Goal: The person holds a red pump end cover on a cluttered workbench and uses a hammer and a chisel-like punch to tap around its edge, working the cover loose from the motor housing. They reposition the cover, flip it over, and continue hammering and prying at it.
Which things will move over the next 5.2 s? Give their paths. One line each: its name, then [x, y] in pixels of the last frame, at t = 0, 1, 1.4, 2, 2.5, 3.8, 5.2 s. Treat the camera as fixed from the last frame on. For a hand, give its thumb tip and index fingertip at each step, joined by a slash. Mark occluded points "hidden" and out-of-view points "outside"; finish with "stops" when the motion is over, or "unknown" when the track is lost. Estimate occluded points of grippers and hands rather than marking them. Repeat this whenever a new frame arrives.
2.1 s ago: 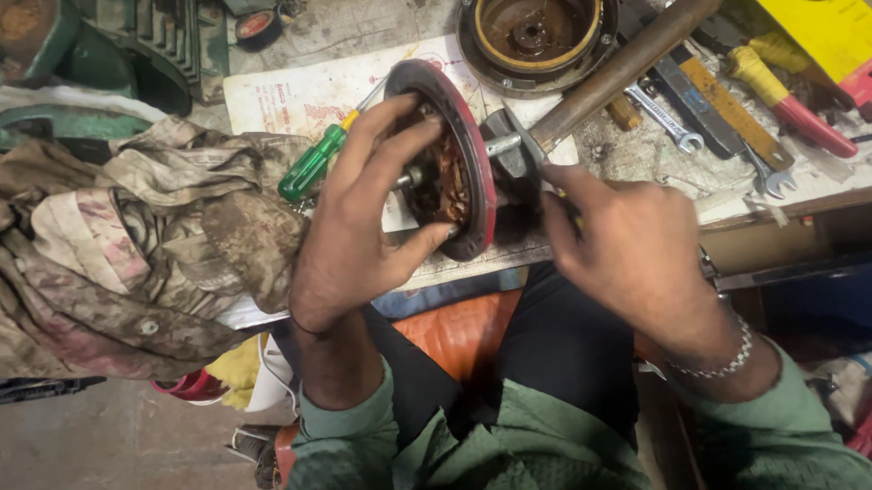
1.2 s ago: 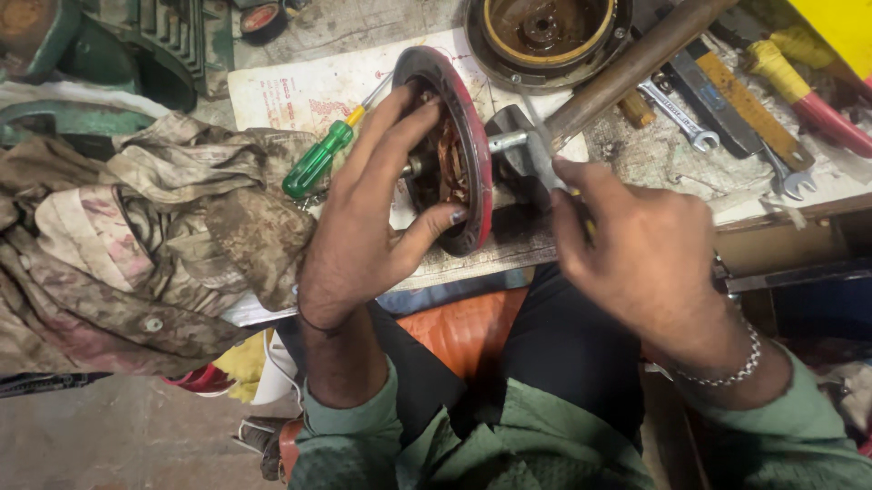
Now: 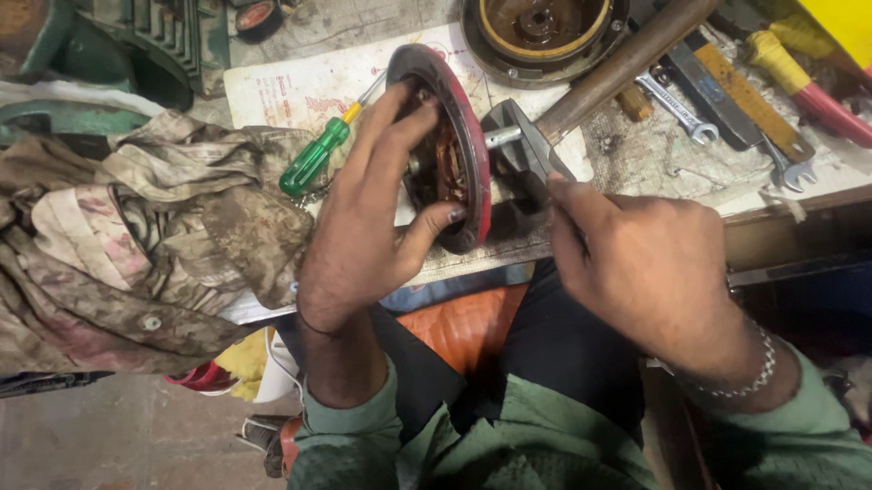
red round motor cover with copper windings and shaft: [446, 148] [450, 154] [453, 162] [438, 202] [464, 282] [431, 310] outside
metal hand file with black and yellow handle: [550, 185] [545, 170] [554, 184] [553, 227] outside hidden [541, 472]
left hand: [454, 214]/[428, 110] [461, 220]/[433, 115] [464, 227]/[435, 121] [445, 256]/[401, 174] [479, 289]/[429, 230] [423, 341]/[367, 282] outside/[409, 477]
right hand: [553, 206]/[553, 180] [546, 205]/[545, 174] [556, 209]/[555, 177] [557, 253]/[564, 221] outside [602, 343]/[599, 324] outside

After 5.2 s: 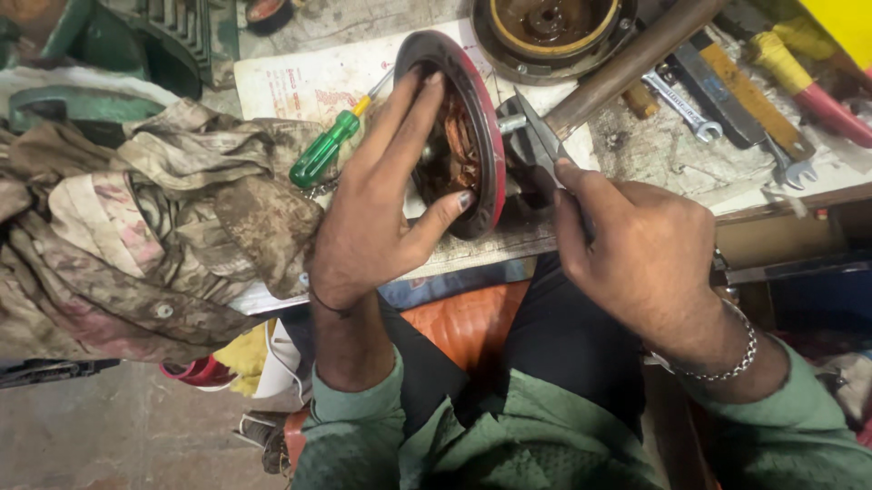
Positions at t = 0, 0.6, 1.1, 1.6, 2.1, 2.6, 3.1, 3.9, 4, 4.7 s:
red round motor cover with copper windings and shaft: [456, 135] [460, 143] [468, 163] [462, 181] [464, 189] [470, 187] [468, 195] [469, 199] stops
metal hand file with black and yellow handle: [553, 161] [552, 163] [566, 196] [580, 209] [580, 215] [573, 205] [567, 202] [567, 206] [569, 206] [570, 216]
left hand: [460, 203]/[433, 83] [467, 169]/[438, 76] [475, 194]/[444, 98] [474, 221]/[437, 120] [475, 233]/[433, 132] [477, 233]/[442, 133] [479, 238]/[439, 138] [484, 248]/[441, 147] stops
right hand: [563, 201]/[570, 180] [560, 202]/[567, 181] [574, 222]/[580, 199] [578, 234]/[575, 209] [580, 238]/[581, 218] [578, 230]/[581, 209] [577, 237]/[580, 216] [572, 234]/[576, 215] [580, 241]/[579, 219] [573, 239]/[573, 213]

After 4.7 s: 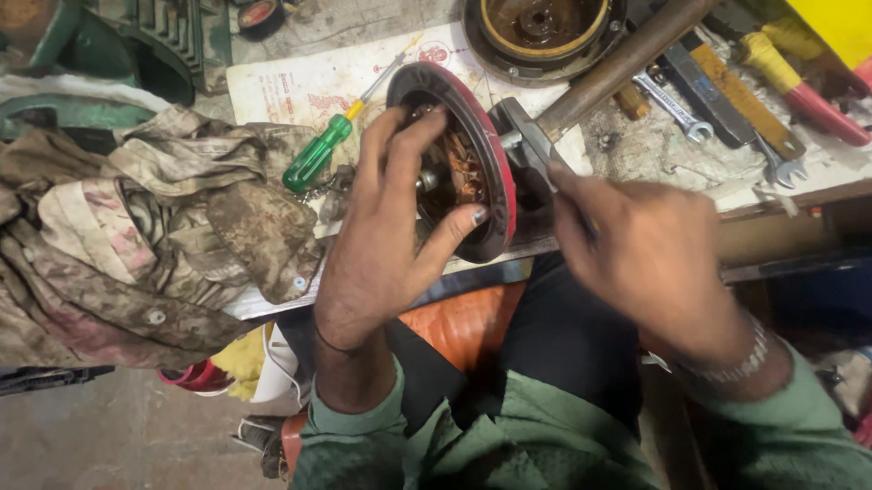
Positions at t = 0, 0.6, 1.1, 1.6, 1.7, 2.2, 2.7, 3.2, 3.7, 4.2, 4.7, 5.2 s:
red round motor cover with copper windings and shaft: [458, 161] [461, 165] [451, 158] [454, 158] [463, 170] [451, 165] [465, 171] [459, 160] [466, 154] [475, 157] stops
metal hand file with black and yellow handle: [555, 177] [561, 175] [549, 159] [561, 163] [566, 172] [560, 181] [573, 189] [574, 178] [561, 169] [580, 193] [584, 201] [576, 179]
left hand: [474, 210]/[431, 112] [478, 218]/[435, 117] [465, 228]/[420, 99] [467, 214]/[392, 66] [457, 185]/[376, 66] [445, 215]/[407, 105] [468, 265]/[452, 124] [469, 243]/[442, 105] [516, 264]/[441, 98] [521, 229]/[451, 99] [527, 220]/[451, 102] [529, 218]/[455, 101]
right hand: [558, 200]/[558, 174] [565, 208]/[562, 186] [561, 199]/[560, 174] [570, 201]/[569, 174] [575, 207]/[573, 175] [565, 213]/[568, 186] [577, 221]/[580, 193] [582, 206]/[580, 181] [566, 203]/[570, 176] [578, 214]/[579, 186] stops

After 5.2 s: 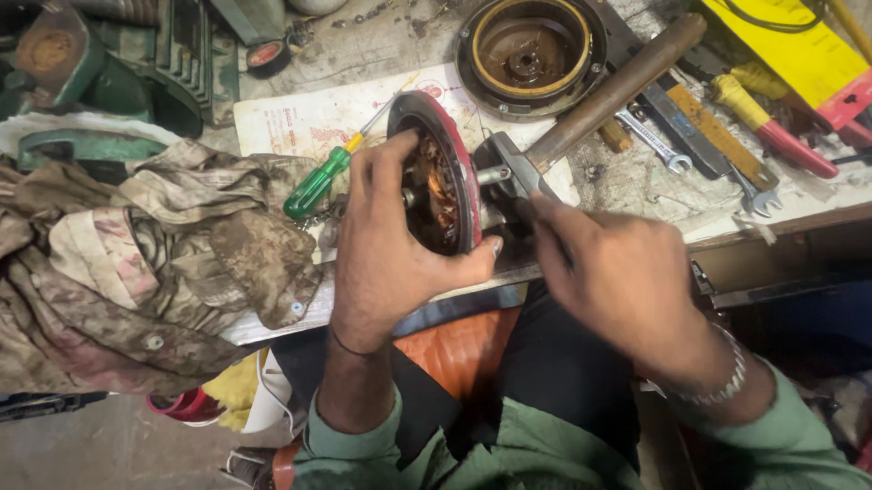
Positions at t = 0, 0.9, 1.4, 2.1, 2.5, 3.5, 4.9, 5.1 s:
red round motor cover with copper windings and shaft: [437, 180] [441, 183] [442, 183] [444, 157] [453, 152] [459, 153] [442, 152] [442, 152]
metal hand file with black and yellow handle: [537, 207] [559, 220] [544, 188] [530, 168] [556, 183] [559, 175] stops
left hand: [491, 245]/[413, 133] [495, 247]/[418, 136] [499, 244]/[420, 130] [486, 244]/[411, 94] [502, 219]/[418, 93] [521, 213]/[415, 87] [299, 315]/[116, 335] [305, 306]/[141, 323]
right hand: [539, 240]/[539, 207] [557, 240]/[557, 207] [548, 213]/[555, 182] [543, 211]/[546, 184] [552, 213]/[551, 172] [566, 213]/[566, 179] [558, 211]/[560, 181] [557, 207]/[560, 177]

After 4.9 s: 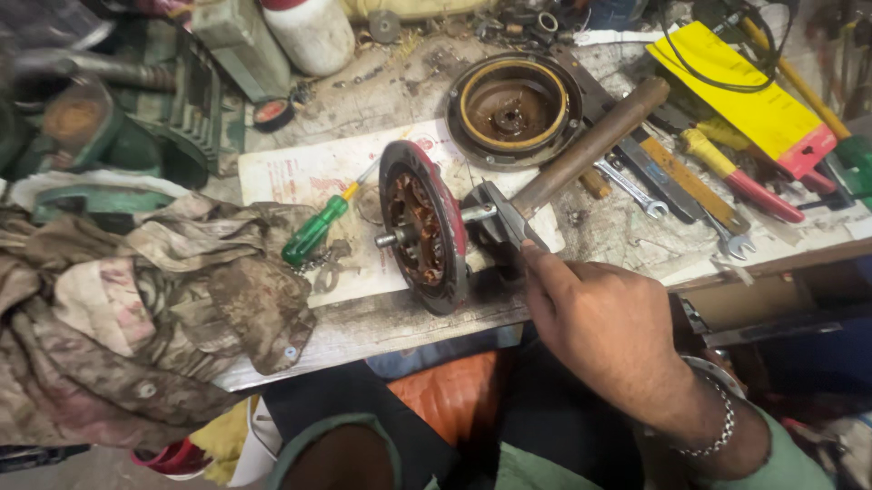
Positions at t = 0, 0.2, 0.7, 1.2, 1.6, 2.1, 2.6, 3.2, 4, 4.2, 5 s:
metal hand file with black and yellow handle: [525, 245] [530, 244] [522, 241] [530, 238] [517, 231] [520, 244] [511, 225] [514, 237] [513, 231] [522, 242] [517, 226]
left hand: [279, 398]/[96, 420] [285, 386]/[123, 406] [441, 241]/[357, 172] [478, 284]/[393, 173] [471, 279]/[382, 169] [470, 280]/[383, 174] [474, 276]/[384, 169] [482, 287]/[393, 177] stops
right hand: [534, 282]/[535, 253] [533, 277]/[534, 249] [531, 276]/[532, 249] [540, 274]/[542, 248] [521, 263]/[521, 236] [524, 260]/[525, 235] [513, 256]/[515, 236] [525, 264]/[519, 241] [522, 259]/[520, 235] [528, 265]/[527, 240] [527, 259]/[528, 238]

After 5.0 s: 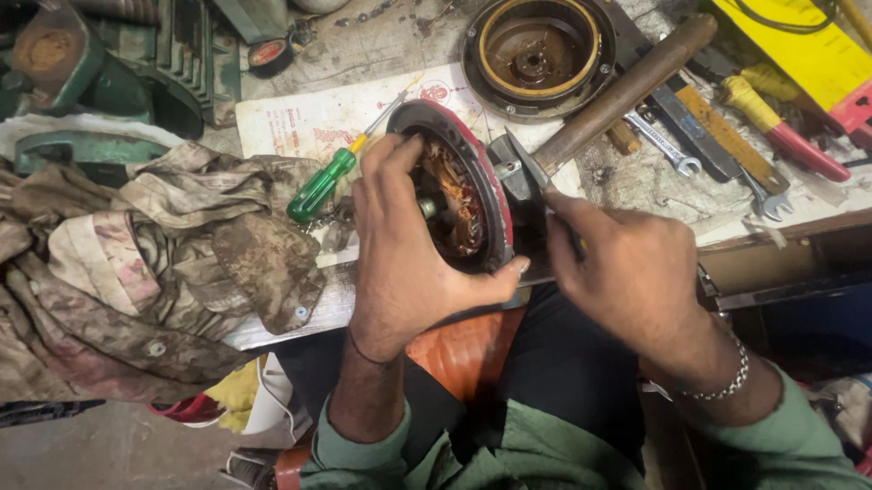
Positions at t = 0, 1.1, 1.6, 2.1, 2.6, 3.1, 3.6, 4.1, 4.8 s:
red round motor cover with copper windings and shaft: [452, 192] [467, 205] [472, 211] [473, 203] [470, 195] [462, 201] [461, 184] stops
metal hand file with black and yellow handle: [548, 193] [566, 214] [587, 219] [584, 216] [560, 201] [555, 206] [568, 211] [571, 205] [554, 209]
left hand: [513, 259]/[413, 139] [530, 277]/[430, 150] [535, 281]/[433, 154] [533, 276]/[436, 147] [534, 276]/[426, 141] [485, 281]/[423, 144] [481, 242]/[424, 125] [478, 200]/[422, 133] [479, 202]/[412, 135]
right hand: [557, 230]/[559, 206] [573, 239]/[569, 207] [588, 244]/[578, 205] [582, 243]/[579, 209] [572, 234]/[571, 206] [563, 236]/[565, 212] [573, 241]/[576, 213] [575, 236]/[576, 210] [566, 239]/[568, 214]

